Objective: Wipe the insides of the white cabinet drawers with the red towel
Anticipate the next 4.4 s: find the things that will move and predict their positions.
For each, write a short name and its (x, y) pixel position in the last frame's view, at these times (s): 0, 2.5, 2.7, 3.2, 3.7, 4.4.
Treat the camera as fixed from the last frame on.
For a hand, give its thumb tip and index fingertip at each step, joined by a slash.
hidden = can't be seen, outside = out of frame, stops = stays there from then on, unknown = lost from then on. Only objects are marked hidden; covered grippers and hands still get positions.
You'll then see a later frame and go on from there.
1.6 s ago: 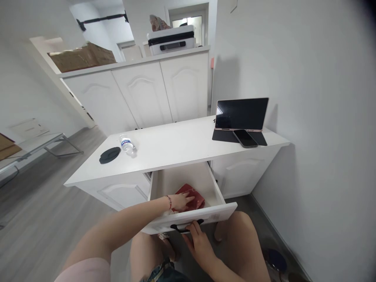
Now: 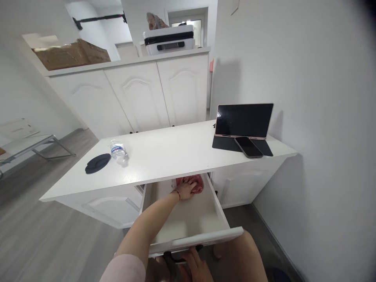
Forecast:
red towel: (190, 184) hidden (199, 214) (128, 239) (132, 254) (190, 240)
right hand: (182, 264)/(181, 258) (184, 263)/(181, 258) (184, 263)/(181, 258) (182, 265)/(182, 258) (184, 267)/(181, 257) (238, 256)/(231, 237)

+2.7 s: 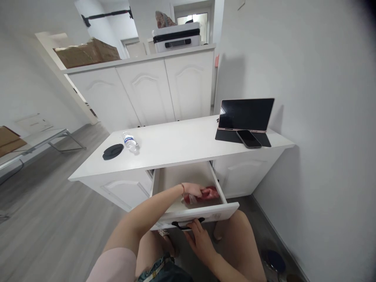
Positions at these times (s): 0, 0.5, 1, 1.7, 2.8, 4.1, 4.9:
red towel: (201, 195) (146, 203) (147, 217) (193, 212) (209, 223) (167, 225) (211, 224)
left hand: (199, 198)/(208, 198) (142, 197)/(147, 191) (161, 227)/(159, 207) (206, 229)/(206, 209) (205, 233)/(217, 223) (167, 238)/(177, 222) (218, 233)/(225, 217)
right hand: (188, 231)/(186, 228) (187, 232)/(186, 227) (188, 233)/(186, 227) (233, 221)/(228, 209) (225, 206)/(223, 201) (226, 208)/(223, 202) (231, 206)/(224, 202)

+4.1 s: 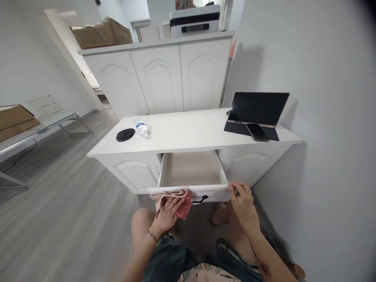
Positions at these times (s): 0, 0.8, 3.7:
red towel: (174, 201) (215, 202) (176, 209)
white drawer with black handle: (191, 195) (191, 195) (191, 163)
left hand: (174, 211)/(183, 200) (221, 210)/(229, 197) (177, 201)/(180, 203)
right hand: (231, 188)/(228, 184) (236, 187)/(229, 184) (191, 166)/(191, 167)

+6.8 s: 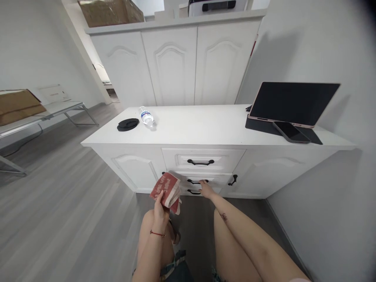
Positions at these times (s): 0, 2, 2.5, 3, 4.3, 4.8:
red towel: (167, 191) (166, 196) (183, 191) (201, 195) (205, 181) (192, 179)
white drawer with black handle: (197, 180) (201, 219) stops
left hand: (165, 191)/(165, 186) (165, 198)/(166, 191) (184, 190)/(185, 183) (213, 193)/(211, 190) (209, 187)/(213, 180) (196, 182)/(201, 177)
right hand: (200, 190)/(196, 183) (203, 229)/(200, 227) (206, 228)/(201, 226) (205, 227)/(201, 226) (205, 230)/(197, 230) (206, 230)/(200, 232)

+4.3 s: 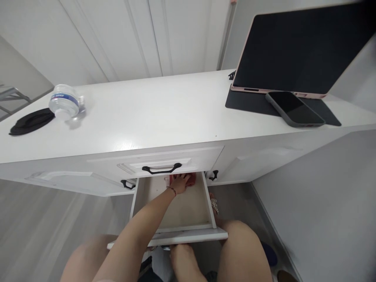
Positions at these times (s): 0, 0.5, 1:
red towel: (182, 180) (166, 180) (159, 183)
left hand: (186, 187)/(191, 176) (171, 183)/(177, 175) (163, 193)/(169, 182)

